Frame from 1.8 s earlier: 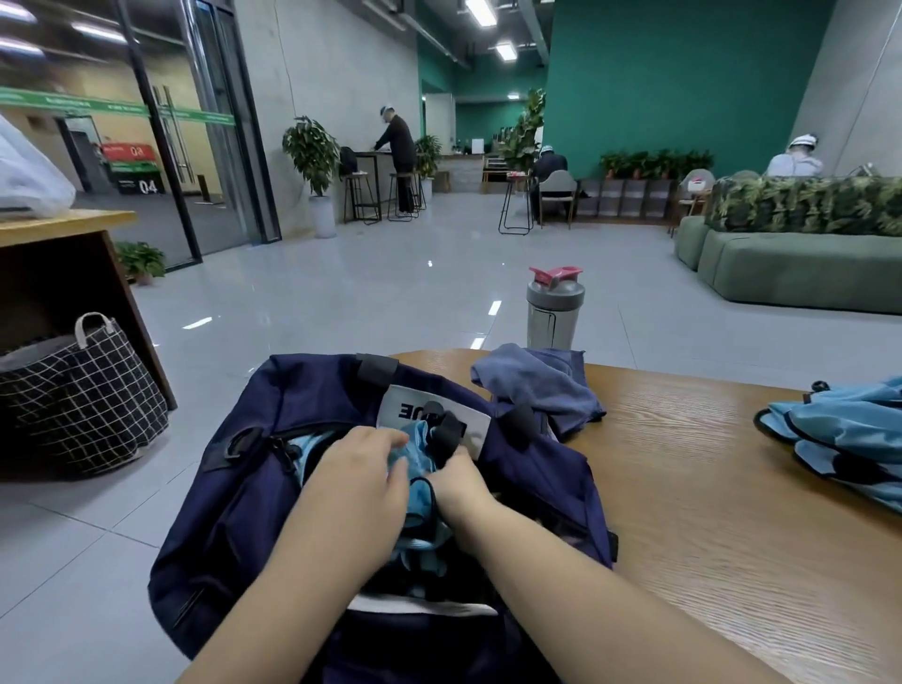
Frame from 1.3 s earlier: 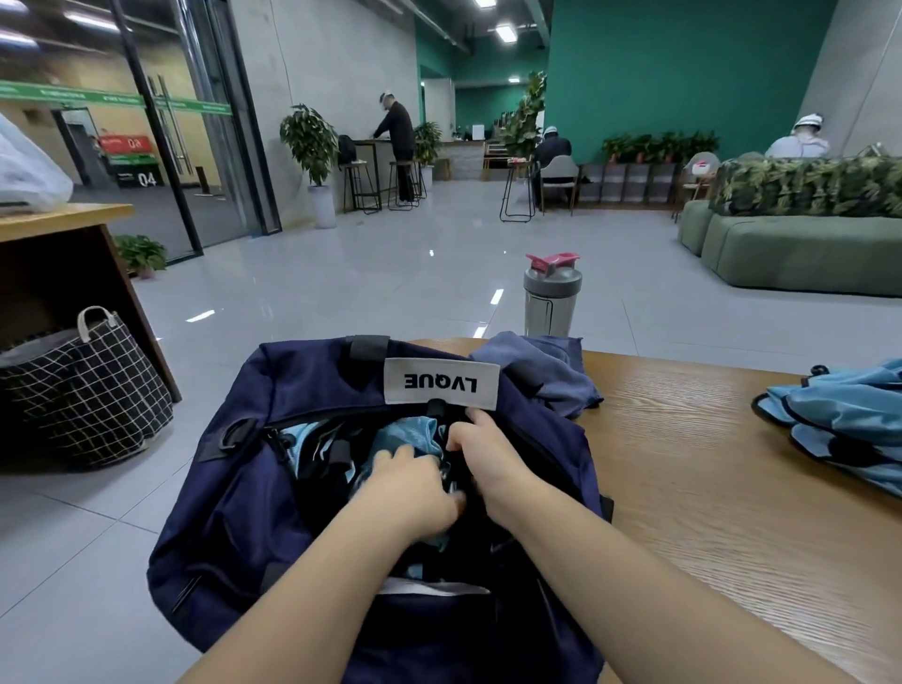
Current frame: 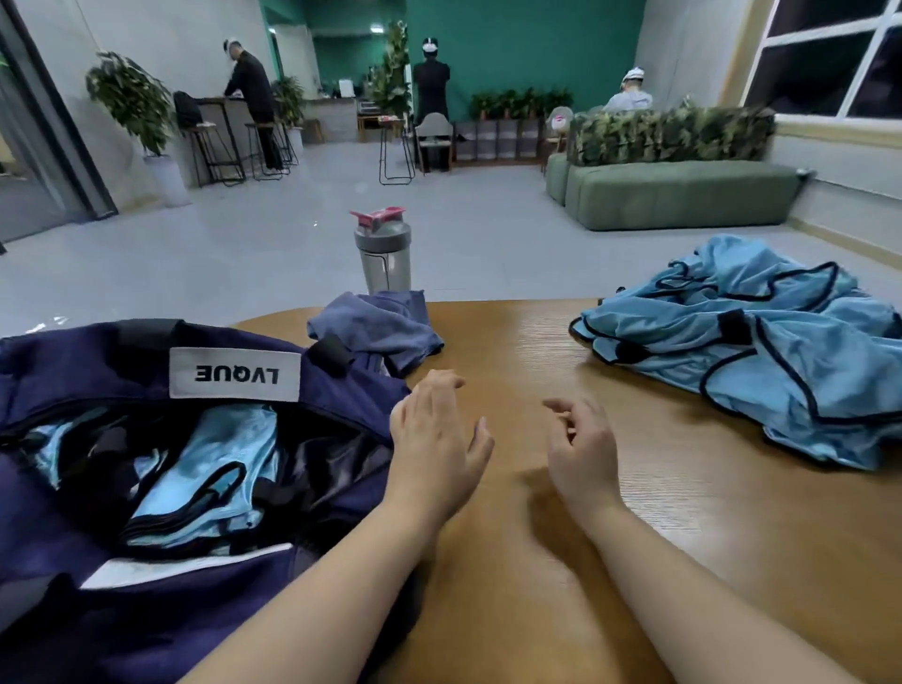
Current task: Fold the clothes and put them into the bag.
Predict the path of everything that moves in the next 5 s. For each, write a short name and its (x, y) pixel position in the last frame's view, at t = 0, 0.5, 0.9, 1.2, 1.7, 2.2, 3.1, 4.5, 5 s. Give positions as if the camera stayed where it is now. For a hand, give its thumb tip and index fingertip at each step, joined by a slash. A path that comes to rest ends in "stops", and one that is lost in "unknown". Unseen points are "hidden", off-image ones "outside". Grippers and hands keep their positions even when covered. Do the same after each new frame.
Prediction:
light blue sports bib with black trim: (789, 360) (789, 360) (793, 354) (730, 387) (690, 426) (615, 485) (600, 513) (635, 532) (627, 533)
left hand: (483, 420)/(462, 379) (505, 434)/(494, 398) (507, 439)/(499, 406) (505, 443)/(500, 410) (503, 442)/(511, 416) (546, 444)/(541, 479) (513, 455)/(526, 433) (574, 384)/(577, 330) (572, 390)/(566, 383)
right hand: (559, 420)/(539, 400) (738, 399)/(755, 365) (774, 395)/(795, 379) (589, 464)/(578, 450) (606, 456)/(608, 441) (623, 450)/(629, 416) (695, 404)/(722, 374) (636, 384)/(637, 323) (638, 375)/(627, 365)

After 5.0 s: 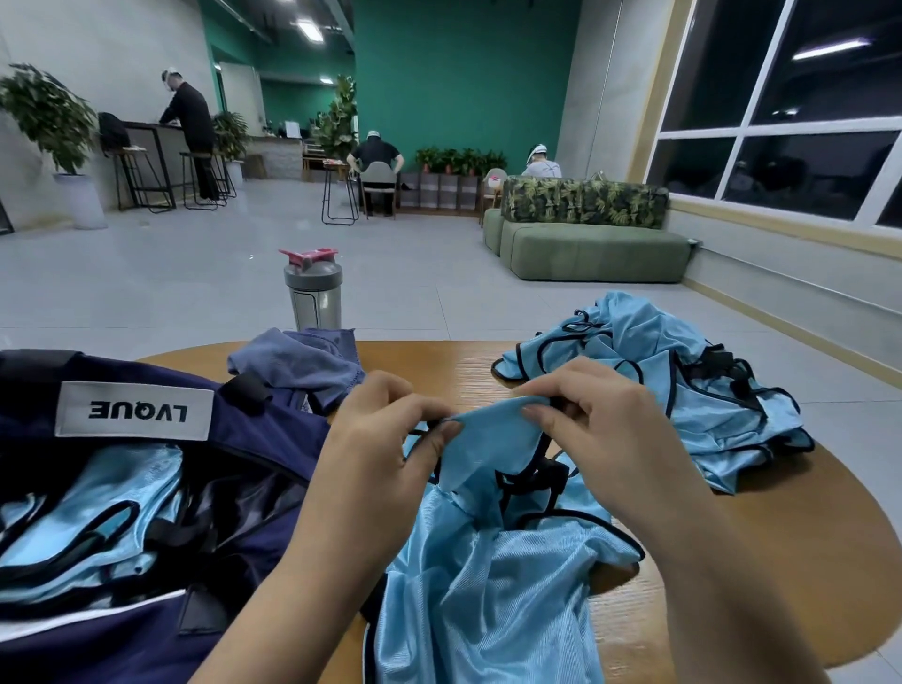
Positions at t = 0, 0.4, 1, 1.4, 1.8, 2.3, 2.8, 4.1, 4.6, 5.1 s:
light blue sports bib with black trim: (493, 543) (491, 540) (482, 529) (485, 531) (476, 543) (474, 543) (473, 545) (490, 562) (480, 551) (491, 575)
left hand: (459, 419)/(457, 414) (417, 423)/(417, 427) (422, 438)/(424, 426) (459, 442)/(462, 436) (440, 441)/(437, 406) (400, 423)/(408, 417) (392, 416)/(423, 407) (464, 476)/(471, 494) (422, 435)/(441, 444) (483, 446)/(490, 455)
right hand: (517, 406)/(507, 397) (550, 382)/(532, 403) (497, 410)/(495, 435) (486, 436)/(484, 431) (486, 417)/(487, 394) (486, 416)/(482, 409) (503, 404)/(497, 409) (526, 406)/(514, 415) (546, 393)/(538, 408) (484, 434)/(472, 431)

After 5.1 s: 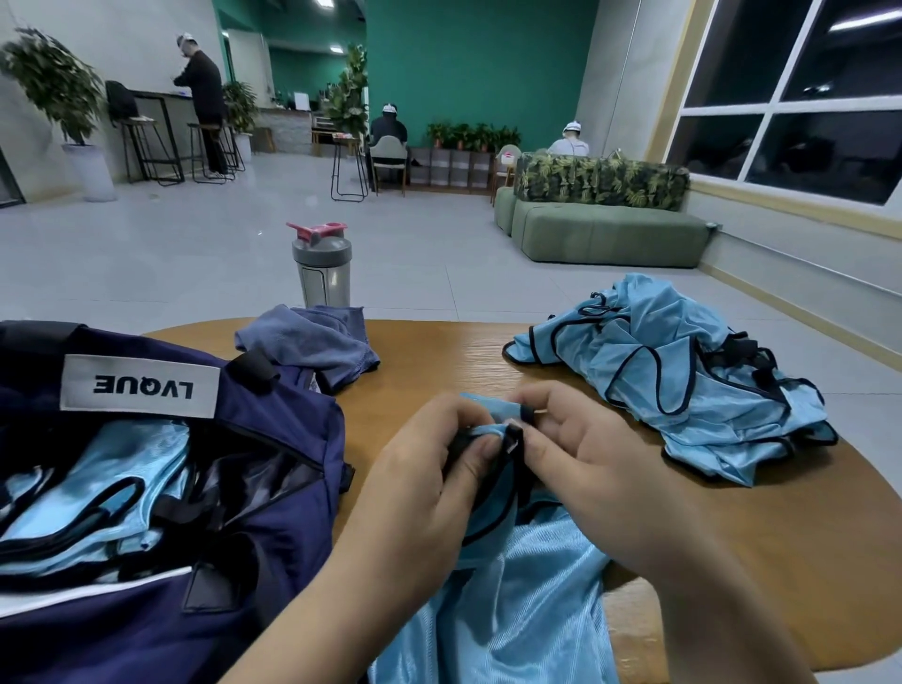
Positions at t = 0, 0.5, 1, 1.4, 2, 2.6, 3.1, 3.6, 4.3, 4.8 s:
light blue sports bib with black trim: (507, 571) (501, 574) (495, 553) (475, 485) (469, 277) (467, 248) (465, 272) (549, 256) (475, 59) outside
left hand: (501, 434)/(509, 445) (497, 437)/(480, 436) (504, 435)/(476, 449) (475, 313)/(451, 333) (515, 38)/(473, 60) outside/(484, 4) (460, 21)/(443, 14) (531, 218)/(504, 236) outside unknown
right hand: (502, 422)/(489, 418) (493, 445)/(463, 432) (540, 425)/(505, 419) (507, 362)/(490, 347) (490, 69)/(497, 98) (510, 23)/(537, 6) outside/(519, 35) outside outside unknown

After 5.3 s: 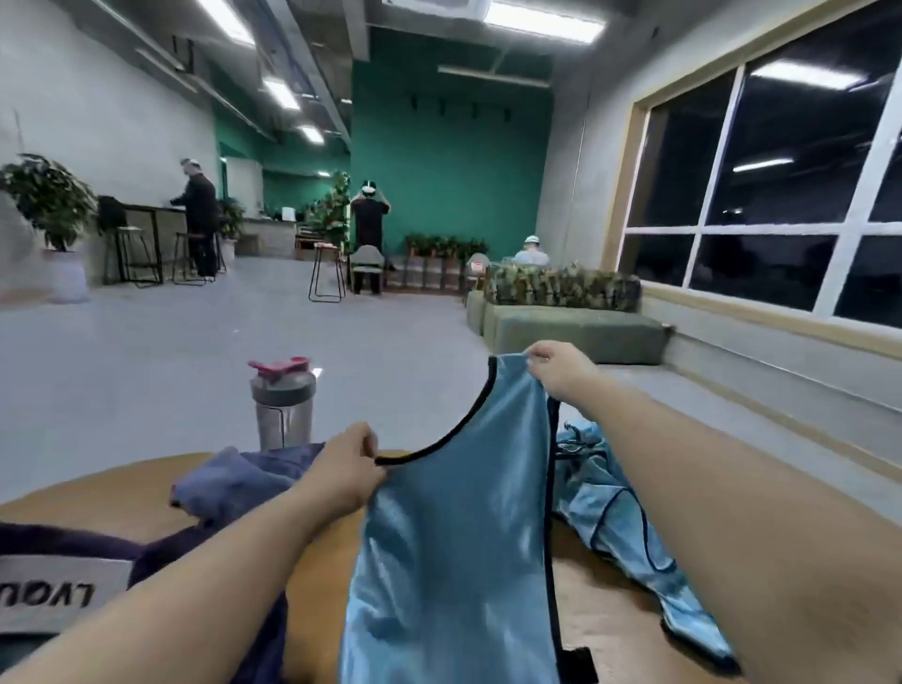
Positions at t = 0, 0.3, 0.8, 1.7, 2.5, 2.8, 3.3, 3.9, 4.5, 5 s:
light blue sports bib with black trim: (458, 557) (458, 554) (447, 581) (436, 608) (437, 653) (436, 652) (436, 662) (449, 636) outside outside
left hand: (375, 470)/(372, 459) (355, 531)/(398, 532) (374, 531)/(407, 517) (373, 526)/(395, 519) (389, 544)/(365, 548) (385, 546)/(361, 544) (381, 540)/(372, 546) (375, 493)/(383, 497) outside/(402, 677) outside
right hand: (528, 356)/(521, 353) (497, 409)/(485, 405) (478, 448)/(466, 442) (515, 528)/(491, 527) (475, 556)/(503, 565) (494, 546)/(508, 559) (490, 553)/(497, 562) (501, 509)/(501, 510) (557, 644)/(516, 626) outside

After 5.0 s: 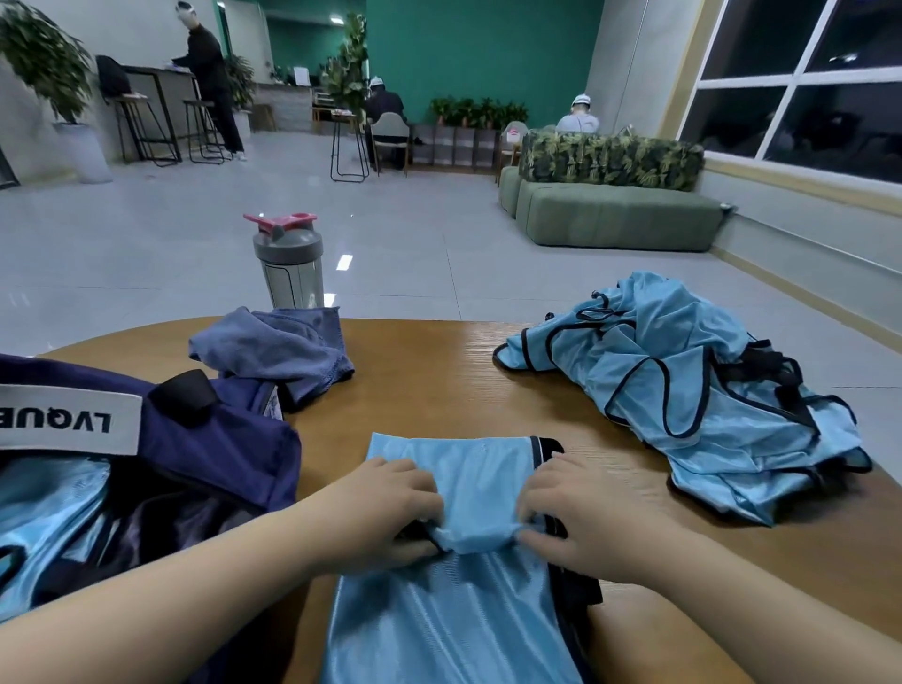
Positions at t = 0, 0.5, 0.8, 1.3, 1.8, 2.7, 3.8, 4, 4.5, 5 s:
light blue sports bib with black trim: (458, 564) (454, 555) (456, 566) (454, 508) (447, 464) (462, 518) (461, 558) (480, 557) (474, 536) (456, 580)
left hand: (440, 554)/(431, 540) (426, 447)/(416, 439) (420, 443)/(387, 447) (401, 369)/(406, 367) (390, 275)/(399, 264) (386, 344)/(388, 345) (454, 493)/(469, 472) (423, 500)/(450, 493) (388, 585)/(434, 582) (398, 538)/(412, 541)
right hand: (509, 528)/(523, 531) (489, 451)/(494, 433) (500, 472)/(543, 469) (534, 401)/(541, 390) (561, 319)/(565, 309) (541, 346)/(546, 349) (480, 556)/(471, 532) (583, 635)/(533, 587) (547, 552)/(525, 539) (515, 546)/(520, 573)

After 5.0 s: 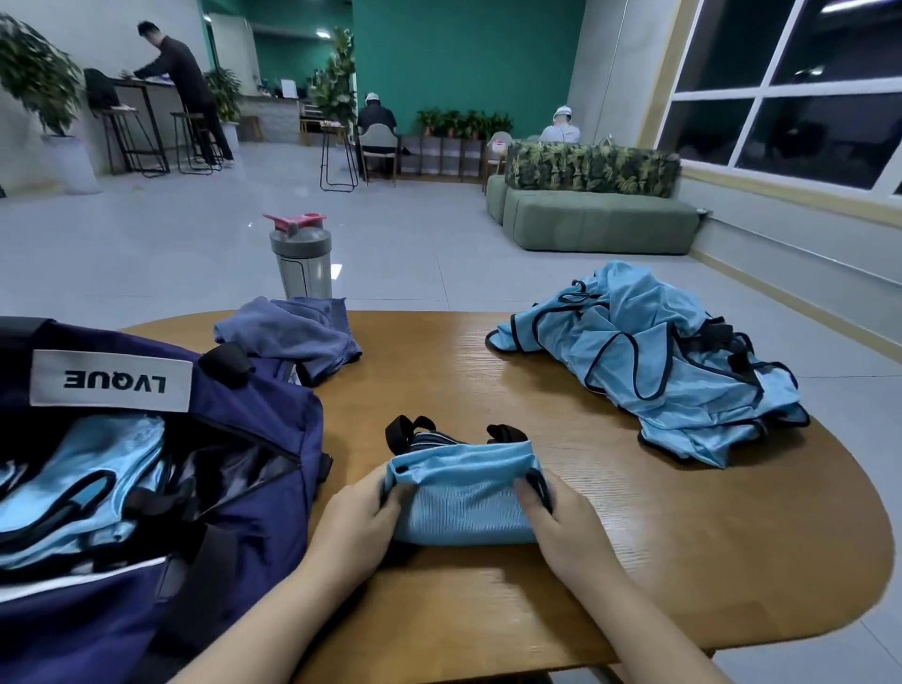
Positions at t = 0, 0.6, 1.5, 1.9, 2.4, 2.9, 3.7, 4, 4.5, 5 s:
light blue sports bib with black trim: (462, 491) (464, 503) (200, 491) (103, 498) (74, 487) (34, 467) (40, 481) hidden hidden hidden
light blue sports bib with black trim: (676, 381) (676, 381) (676, 381) (676, 381) (676, 381) (676, 381) (676, 381) (676, 381) (676, 381) (623, 338)
navy duffel bag: (134, 494) (134, 494) (134, 494) outside (36, 523) stops
left hand: (411, 474)/(423, 476) (435, 466)/(404, 463) (50, 469)/(60, 434) outside (51, 440)/(63, 451) (156, 460)/(129, 414) (333, 420)/(325, 401) (441, 434)/(416, 406) (442, 421)/(433, 395) (448, 418)/(441, 394)
right hand: (508, 476)/(512, 499) (523, 489)/(529, 455) (211, 427)/(218, 419) (122, 433)/(146, 434) (96, 421)/(123, 429) (154, 388)/(151, 413) (376, 403)/(357, 402) (555, 420)/(557, 398) (601, 390)/(639, 352) (548, 394)/(539, 404)

